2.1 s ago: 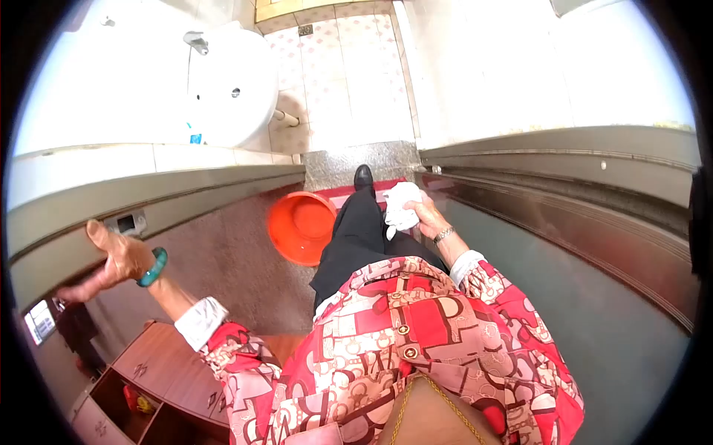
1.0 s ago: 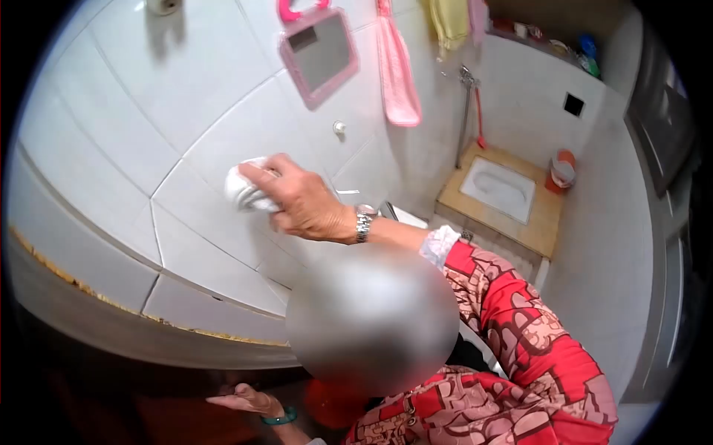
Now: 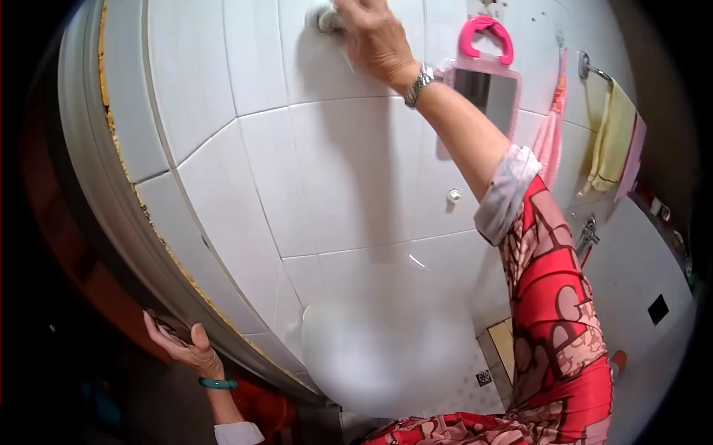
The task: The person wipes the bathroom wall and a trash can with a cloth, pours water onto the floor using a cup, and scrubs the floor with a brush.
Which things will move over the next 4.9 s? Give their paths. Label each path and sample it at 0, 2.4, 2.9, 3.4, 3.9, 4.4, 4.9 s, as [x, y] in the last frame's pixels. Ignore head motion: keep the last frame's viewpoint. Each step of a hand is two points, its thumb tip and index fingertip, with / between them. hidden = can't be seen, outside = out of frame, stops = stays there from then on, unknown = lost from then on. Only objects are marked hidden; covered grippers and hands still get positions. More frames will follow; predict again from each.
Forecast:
white cloth: [339, 19] hidden hidden [362, 252] [333, 396] [291, 415] [289, 402]

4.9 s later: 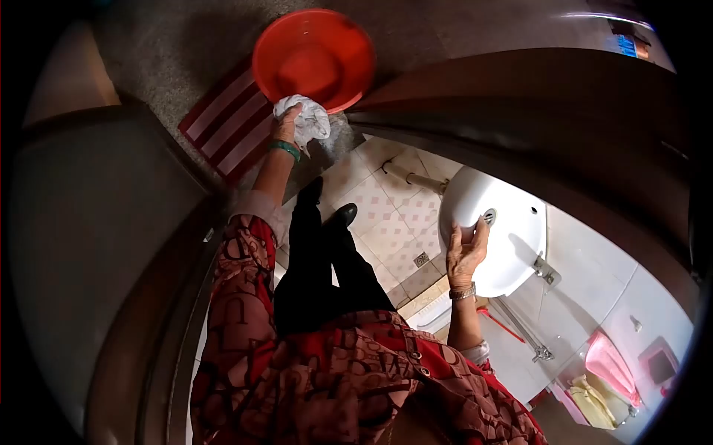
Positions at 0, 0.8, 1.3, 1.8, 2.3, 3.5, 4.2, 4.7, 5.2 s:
white cloth: [306, 119] [286, 97] [294, 114] [290, 110] [282, 108] [254, 224] [265, 235] [424, 244] [520, 230]
orange plastic basin: [313, 61] [315, 68] [314, 75] [310, 75] [316, 75] [278, 180] [282, 195] [293, 199] [293, 199]
white and blue cup with handle: [478, 102] [478, 102] [478, 102] [478, 102] [478, 102] [478, 102] [478, 102] [478, 102] [548, 185]
left hand: [299, 103]/[300, 103] [278, 87]/[268, 86] [283, 103]/[275, 103] [283, 103]/[274, 97] [280, 102]/[265, 97] [247, 222]/[238, 214] [261, 240]/[245, 230] [415, 266]/[381, 219] [510, 221]/[512, 195]
right hand: [459, 226]/[480, 217] [467, 236]/[492, 228] [470, 239]/[495, 229] [342, 157]/[344, 134] [357, 50]/[362, 44] [331, 162]/[337, 162] [387, 276]/[386, 262] [551, 200]/[552, 187] [566, 244]/[548, 246]

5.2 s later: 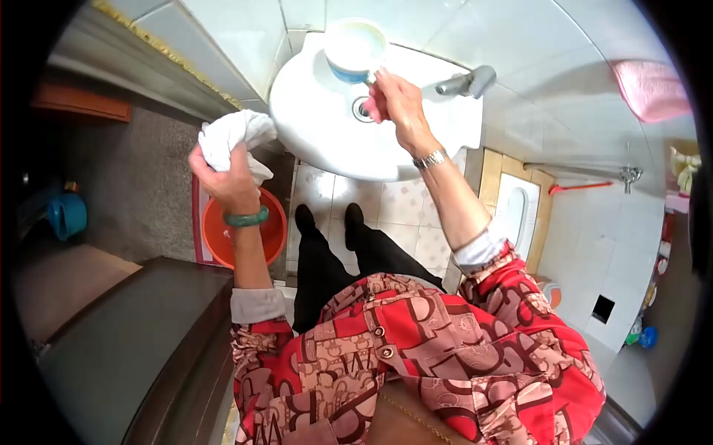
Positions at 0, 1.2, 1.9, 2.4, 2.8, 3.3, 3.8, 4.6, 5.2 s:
white cloth: [236, 140] [309, 55] stops
white and blue cup with handle: [355, 50] [425, 106] [446, 130] [424, 131] [432, 129] [442, 122] [427, 123] [498, 290] [538, 335]
chrome faucet lever: [480, 80] [480, 80] [490, 84] [483, 85] [481, 80] [472, 76] [466, 75] [464, 82] [454, 82]
left hand: [237, 140]/[209, 136] [380, 40]/[371, 18] [472, 81]/[463, 90] [471, 79]/[463, 90] [484, 91]/[468, 66] [470, 82]/[466, 62] [461, 80]/[459, 60] [453, 79]/[455, 67] [442, 73]/[438, 60]
right hand: [378, 72]/[372, 93] [417, 127]/[405, 145] [425, 137]/[404, 149] [411, 140]/[391, 152] [416, 143]/[397, 155] [419, 135]/[401, 148] [405, 139]/[384, 150] [483, 310]/[471, 310] [537, 330]/[527, 338]

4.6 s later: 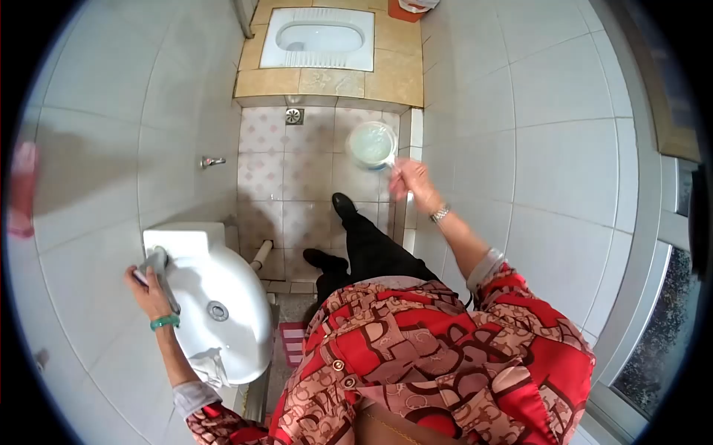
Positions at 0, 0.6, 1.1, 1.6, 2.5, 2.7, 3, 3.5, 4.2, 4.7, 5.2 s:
white and blue cup with handle: [372, 146] [464, 34] [423, 63] [209, 293] [221, 324] [213, 315] [229, 326] [247, 333] [234, 345] [240, 349] [349, 105]
chrome faucet lever: [145, 273] [150, 276] [148, 271] [143, 265] [155, 275] [156, 273] [159, 270] [164, 265] [155, 272] [148, 278] [142, 271]
left hand: [146, 270]/[135, 265] [148, 279]/[139, 277] [147, 276]/[136, 270] [147, 264]/[133, 259] [165, 282]/[139, 263] [155, 271]/[133, 257] [177, 281]/[138, 265] [183, 277]/[151, 265] [176, 282]/[145, 267] [169, 284]/[146, 266] [155, 274]/[128, 263]
right hand: [398, 161]/[395, 177] [455, 34]/[463, 47] [429, 61]/[435, 74] [240, 273]/[258, 286] [227, 314]/[243, 322] [219, 306]/[232, 314] [233, 316]/[245, 322] [249, 321]/[263, 326] [252, 343]/[265, 345] [277, 328]/[296, 336] [371, 115]/[370, 129]

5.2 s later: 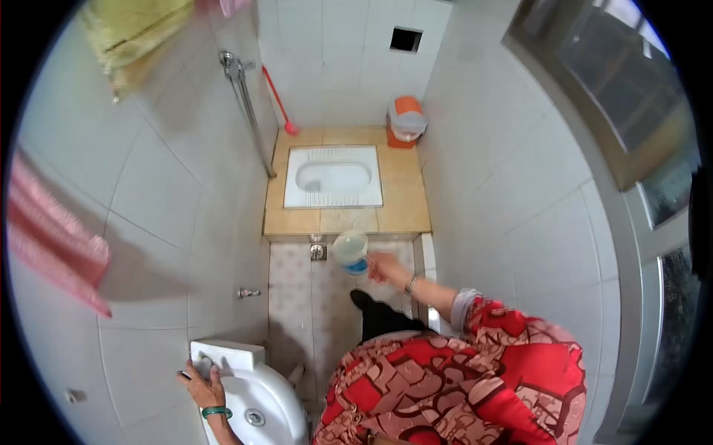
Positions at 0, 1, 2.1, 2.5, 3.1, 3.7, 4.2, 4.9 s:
white and blue cup with handle: [352, 251] [408, 209] [369, 228] [401, 279] [396, 208] [298, 303] [247, 430] [244, 419]
chrome faucet lever: [198, 367] [191, 392] [193, 396] [188, 397] [188, 400] [186, 396] [196, 369] [185, 377]
left hand: [211, 371]/[187, 360] [204, 385]/[188, 371] [199, 387]/[186, 372] [199, 392]/[185, 375] [200, 390]/[186, 374] [202, 385]/[183, 376] [207, 386]/[184, 368] [202, 392]/[189, 381]
right hand: [369, 257]/[370, 267] [415, 222]/[415, 226] [374, 232]/[374, 238] [403, 272]/[405, 280] [398, 199]/[398, 207] [315, 304]/[322, 315] [257, 417]/[273, 422] [251, 417]/[260, 422]

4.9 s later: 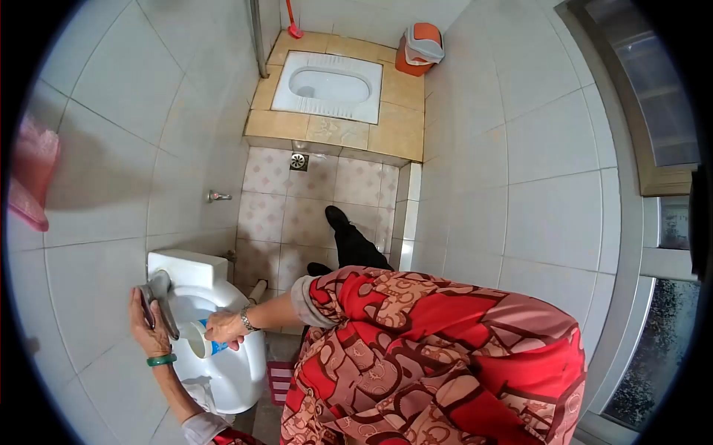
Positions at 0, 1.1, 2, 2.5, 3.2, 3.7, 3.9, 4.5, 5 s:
white cloth: [199, 393] [199, 393] [156, 435] [161, 341] [179, 329] [186, 320] [191, 327] [197, 341] [199, 354]
white and blue cup with handle: [204, 338] [197, 340] [195, 337] [408, 169] [451, 168] [418, 256] [404, 242] [367, 131] [266, 244]
chrome faucet lever: [148, 296] [143, 381] stops
left hand: [151, 303]/[136, 289] [152, 324]/[131, 315] [146, 435]/[144, 423] [161, 327]/[164, 316] [175, 315]/[175, 304] [178, 317]/[176, 308] [178, 329]/[184, 315] [183, 349]/[191, 333] [182, 363]/[185, 348]
right hand: [211, 334]/[223, 341] [201, 337]/[217, 338] [226, 317]/[243, 324] [412, 174]/[408, 183] [458, 180]/[452, 183] [424, 252]/[421, 260] [404, 237]/[410, 245] [351, 144]/[360, 146] [277, 246]/[287, 256]

